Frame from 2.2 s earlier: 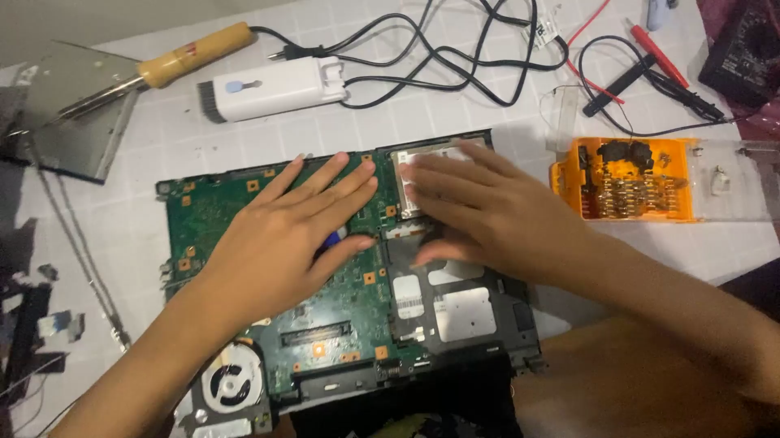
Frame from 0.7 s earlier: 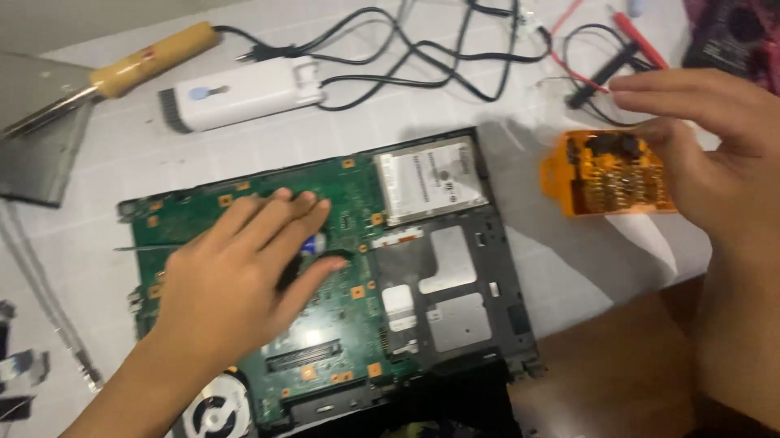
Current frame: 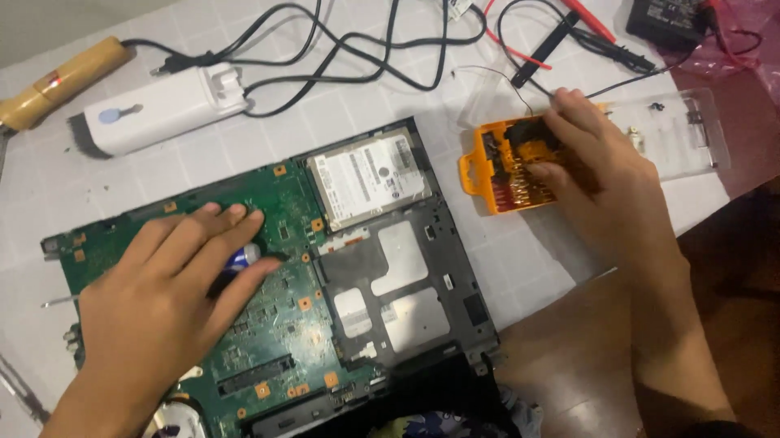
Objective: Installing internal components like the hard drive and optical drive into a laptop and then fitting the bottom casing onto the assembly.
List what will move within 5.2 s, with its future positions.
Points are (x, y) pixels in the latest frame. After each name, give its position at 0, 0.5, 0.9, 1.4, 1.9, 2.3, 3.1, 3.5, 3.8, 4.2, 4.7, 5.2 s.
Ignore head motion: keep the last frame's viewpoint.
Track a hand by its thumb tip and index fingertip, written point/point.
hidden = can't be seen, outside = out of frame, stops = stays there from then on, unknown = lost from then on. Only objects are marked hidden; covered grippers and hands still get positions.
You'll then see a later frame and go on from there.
blue-handled screwdriver: (236, 259) (229, 261) (202, 294) (172, 261) (190, 269) (236, 299) (278, 303) (304, 314) (362, 272) (365, 198) (375, 197) (418, 117)
left hand: (272, 265)/(254, 220) (276, 256)/(251, 224) (209, 321)/(201, 278) (178, 279)/(170, 246) (189, 282)/(183, 255) (224, 300)/(218, 298) (99, 288)/(140, 293) (87, 265)/(69, 232) (134, 276)/(115, 240) (209, 308)/(169, 223) (225, 330)/(205, 253) (220, 310)/(197, 226)
right hand: (539, 167)/(548, 111) (529, 199)/(526, 162) (518, 179)/(520, 156) (353, 298)/(298, 257) (296, 278)/(244, 225) (306, 272)/(239, 222) (314, 279)/(253, 289) (312, 293)/(285, 298) (353, 260)/(363, 253) (312, 203)/(335, 168) (317, 204)/(327, 169) (358, 108)/(372, 112)

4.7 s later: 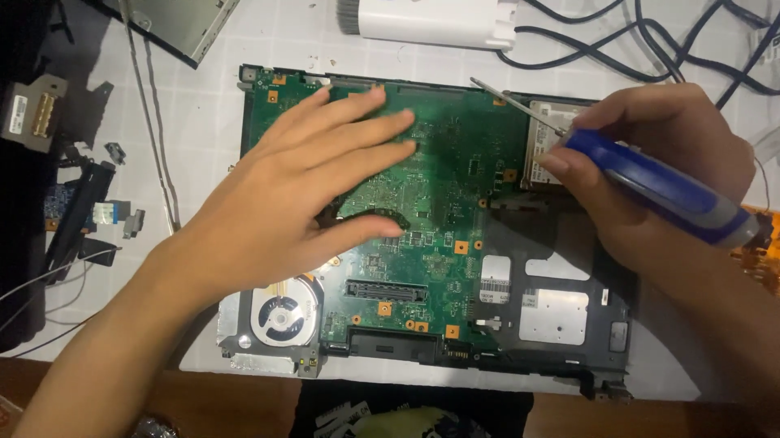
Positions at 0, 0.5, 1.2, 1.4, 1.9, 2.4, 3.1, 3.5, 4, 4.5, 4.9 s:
blue-handled screwdriver: (634, 174) (767, 108) outside outside (627, 180) (607, 198) (612, 198) stops
left hand: (397, 234)/(414, 149) (391, 212)/(411, 119) (393, 210)/(421, 129) (399, 211)/(424, 130) (426, 202)/(425, 131) (408, 166)/(417, 125) (405, 172)/(416, 129) (402, 172)/(416, 136) (337, 162)/(371, 156) (316, 186)/(355, 201) (331, 184)/(353, 198)
right hand: (544, 154)/(593, 121) (690, 67)/(686, 80) (742, 46)/(710, 99) (725, 50)/(652, 61) (554, 159)/(546, 142) (529, 163)/(530, 145) (542, 155)/(533, 147) (540, 160)/(534, 149) (543, 160)/(528, 142) (551, 151)/(515, 154) (558, 162)/(530, 153)

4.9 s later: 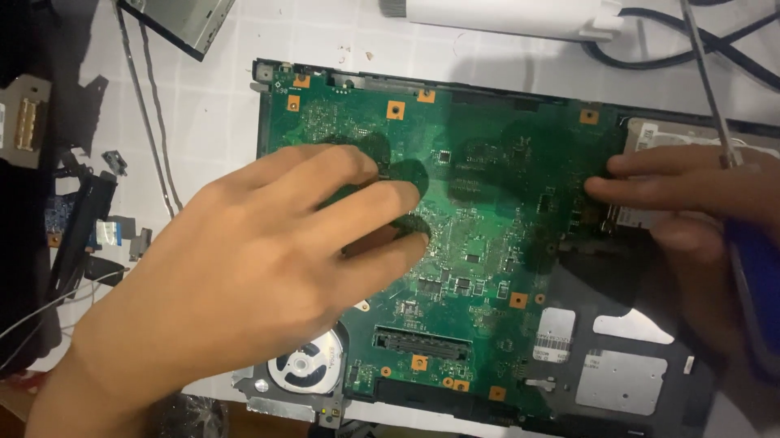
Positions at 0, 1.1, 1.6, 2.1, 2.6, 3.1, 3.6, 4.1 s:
blue-handled screwdriver: (756, 270) (754, 284) (764, 290) (769, 285) (768, 284) (773, 286) outside outside
left hand: (369, 219)/(397, 239) (385, 226)/(416, 233) (372, 215)/(418, 235) (385, 218)/(421, 230) (387, 227)/(426, 229) (403, 197)/(385, 216) (427, 225)/(389, 213) (481, 302)/(530, 171)
right hand: (675, 214)/(627, 187) (659, 205)/(600, 187) (664, 210)/(625, 184) (663, 213)/(624, 186) (665, 204)/(620, 182) (671, 208)/(645, 189) outside outside

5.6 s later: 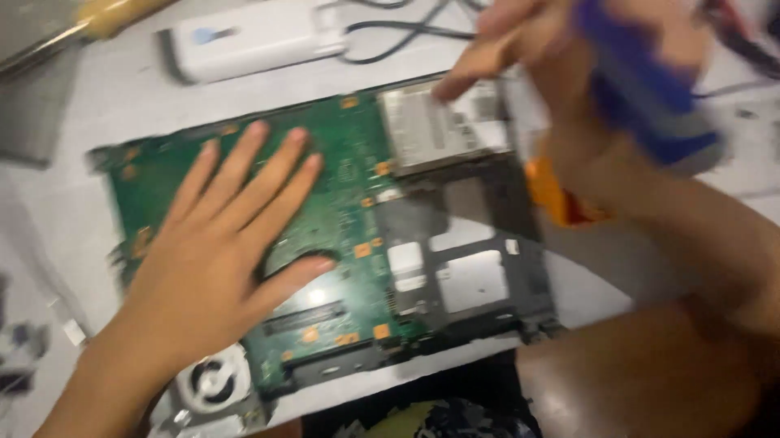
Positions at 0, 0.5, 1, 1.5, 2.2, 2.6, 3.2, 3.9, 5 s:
blue-handled screwdriver: (634, 85) (727, 122) (644, 148) (562, 121) (616, 91) (619, 94) (598, 123) (602, 137) (593, 153)
right hand: (519, 60)/(495, 51) (657, 79)/(645, 73) (589, 124)/(583, 92) (494, 121)/(518, 87) (554, 110)/(573, 84) (559, 104)/(576, 85) (534, 128)/(538, 117) (533, 135)/(554, 130) (523, 172)/(528, 140)

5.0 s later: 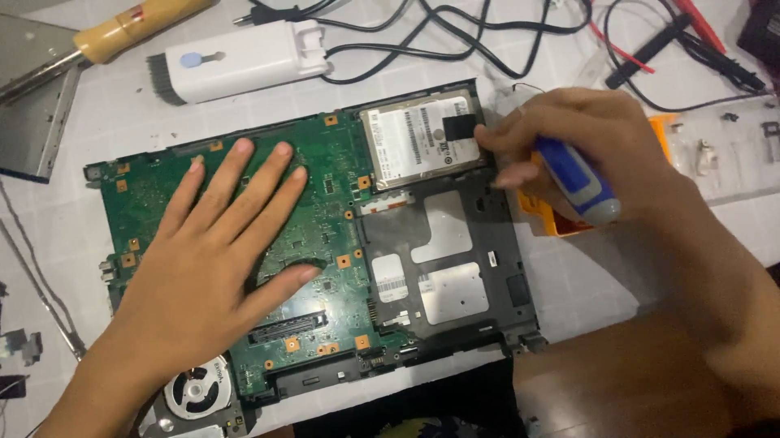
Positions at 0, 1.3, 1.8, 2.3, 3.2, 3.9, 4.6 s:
blue-handled screwdriver: (567, 170) (541, 127) (613, 65) (599, 92) (595, 106) (591, 104) (598, 99)
soldering iron with wooden handle: (104, 41) (104, 41) (104, 41) (104, 41) (104, 41) (104, 41) (152, 22)
left hand: (312, 273)/(301, 171) (147, 179)/(138, 152) unknown
right hand: (500, 189)/(506, 158) (472, 119)/(464, 93) (544, 34)/(533, 26) (524, 86)/(517, 60) (526, 103)/(514, 73) (525, 104)/(515, 78) (536, 69)/(525, 77)

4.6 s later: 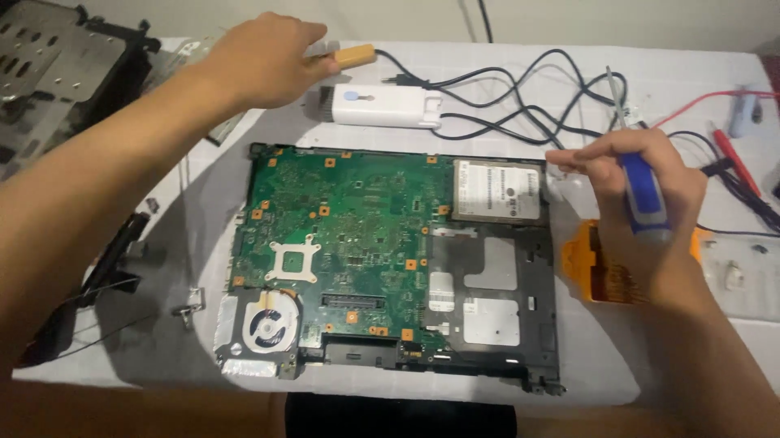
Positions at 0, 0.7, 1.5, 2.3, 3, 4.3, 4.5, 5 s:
blue-handled screwdriver: (640, 189) outside outside outside outside (736, 110) (754, 105) (760, 107)
soldering iron with wooden handle: (327, 62) (489, 32) (616, 81) (662, 32) (661, 19) (728, 45) (737, 49) (688, 100)
small light-blue cleaning pen: (742, 113) (742, 113) (742, 113) (751, 106) (776, 133) (737, 85) stops
red and black multimeter test leads: (728, 164) (728, 164) (728, 164) (728, 164) (728, 164) (692, 182) (697, 180) (702, 180)
left hand: (335, 64)/(312, 57) (468, 43)/(493, 22) (589, 84)/(577, 53) (613, 53)/(584, 46) (622, 24)/(613, 36) unknown
right hand: (597, 156)/(587, 162) outside outside (747, 124)/(751, 122) outside (707, 123)/(736, 131) (704, 120)/(741, 135) (700, 119)/(726, 128)

